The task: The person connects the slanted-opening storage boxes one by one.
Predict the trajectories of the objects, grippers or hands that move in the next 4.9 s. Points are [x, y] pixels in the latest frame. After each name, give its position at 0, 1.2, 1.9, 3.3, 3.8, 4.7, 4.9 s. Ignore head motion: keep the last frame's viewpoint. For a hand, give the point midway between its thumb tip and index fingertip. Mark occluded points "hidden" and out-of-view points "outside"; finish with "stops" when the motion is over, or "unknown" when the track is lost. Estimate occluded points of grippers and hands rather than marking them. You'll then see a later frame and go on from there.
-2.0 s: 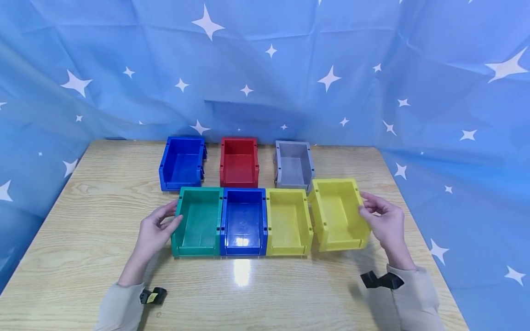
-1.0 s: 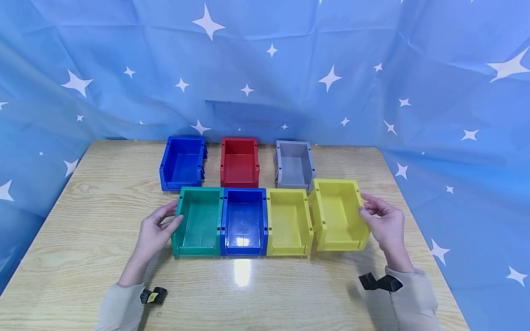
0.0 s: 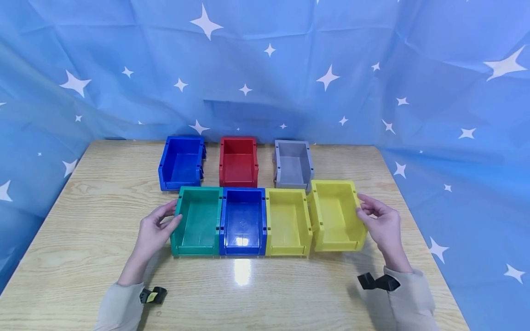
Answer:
green storage box: [197, 222] [197, 221] [197, 222] [198, 222] [198, 222] [193, 221] [186, 221]
blue storage box: [243, 222] [243, 222] [243, 222] [243, 222] [243, 222] [238, 222] [232, 222]
yellow storage box: [288, 222] [288, 222] [288, 222] [288, 222] [288, 222] [282, 223] [275, 223]
yellow storage box: [337, 216] [338, 217] [335, 219] [332, 222] [331, 224] [325, 225] [319, 223]
left hand: [185, 209] [185, 209] [185, 209] [184, 210] [185, 209] [180, 208] [172, 209]
right hand: [366, 203] [307, 196] [293, 205] [289, 210] [291, 209] [310, 196] [320, 189]

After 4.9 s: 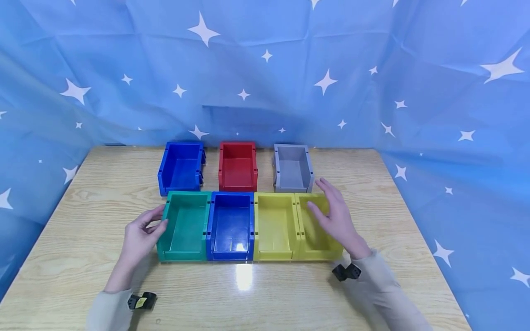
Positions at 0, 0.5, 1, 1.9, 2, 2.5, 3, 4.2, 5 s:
green storage box: [185, 226] [170, 227] [160, 225] [153, 225] stops
blue storage box: [231, 226] [217, 225] [206, 225] [200, 223] stops
yellow storage box: [275, 227] [262, 225] [252, 223] [245, 222] stops
yellow storage box: [319, 227] [306, 224] [296, 222] [289, 222] stops
gray storage box: [293, 169] [293, 169] [293, 169] [292, 168] [292, 168] [292, 168] [296, 169] [338, 183] [342, 206]
left hand: [171, 214] [155, 216] [143, 214] [136, 214] stops
right hand: [320, 193] [330, 174] [324, 166] [315, 165] [315, 164] [316, 164] [321, 165] [367, 178] [373, 198]

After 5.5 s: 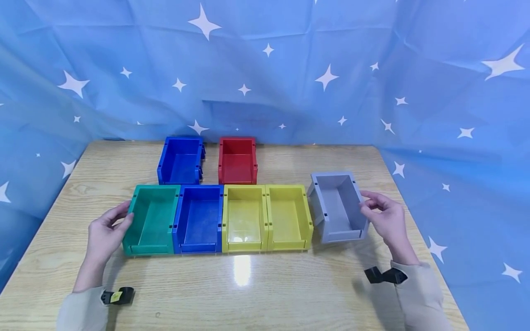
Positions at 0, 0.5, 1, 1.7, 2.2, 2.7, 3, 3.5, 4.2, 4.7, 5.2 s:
gray storage box: [339, 207] [337, 208] [336, 209] [335, 209] [335, 209] [338, 209] [337, 209] [337, 210] [334, 212] [332, 214] [330, 217]
right hand: [369, 199] [367, 200] [366, 201] [365, 201] [338, 187] [301, 192] [295, 193] [292, 200] [288, 204] stops

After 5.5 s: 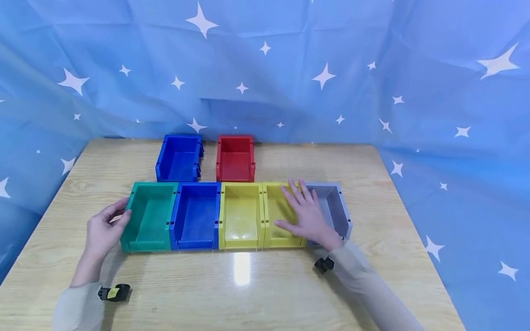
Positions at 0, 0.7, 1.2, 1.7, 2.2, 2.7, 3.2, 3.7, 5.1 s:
red storage box: [235, 158] [235, 158] [235, 158] [235, 158] [235, 158] [234, 159] [235, 159] [238, 159] [296, 152]
right hand: [285, 203] [295, 172] [282, 153] [269, 146] [256, 146] [254, 149] [256, 150] [258, 150] [322, 139]

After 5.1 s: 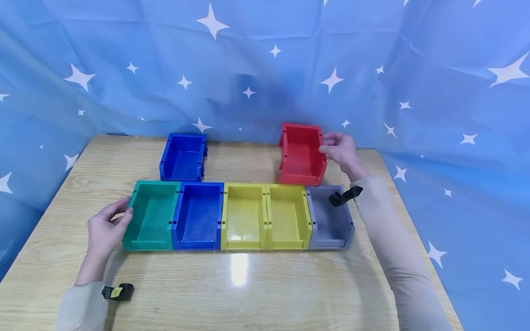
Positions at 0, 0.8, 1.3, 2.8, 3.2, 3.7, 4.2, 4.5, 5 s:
green storage box: [152, 215] [138, 215] stops
blue storage box: [199, 216] [184, 215] stops
yellow storage box: [244, 216] [230, 216] stops
yellow storage box: [288, 217] [275, 216] stops
gray storage box: [330, 218] [319, 217] stops
red storage box: [302, 154] [340, 176] [367, 196] [366, 210] stops
left hand: [135, 204] [119, 204] stops
right hand: [328, 142] [367, 163] [395, 185] [392, 196] [389, 197] [391, 194] [354, 182] [336, 186] [329, 192]

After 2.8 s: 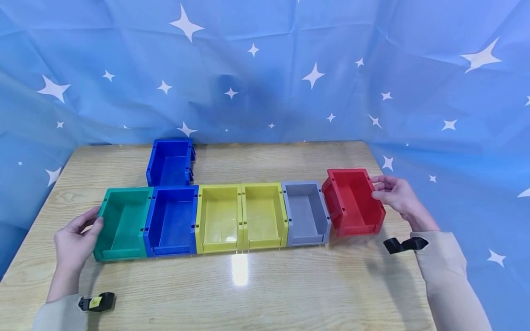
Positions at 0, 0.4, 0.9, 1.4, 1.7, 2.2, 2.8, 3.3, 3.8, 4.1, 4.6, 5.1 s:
red storage box: [354, 202] [352, 203] [352, 204] [351, 204] [353, 204] [352, 205] [346, 210] stops
right hand: [379, 187] [376, 188] [377, 185] [341, 175] [323, 181] [317, 187] [311, 193] [319, 188] [317, 159] [298, 147] [273, 137] [245, 136]

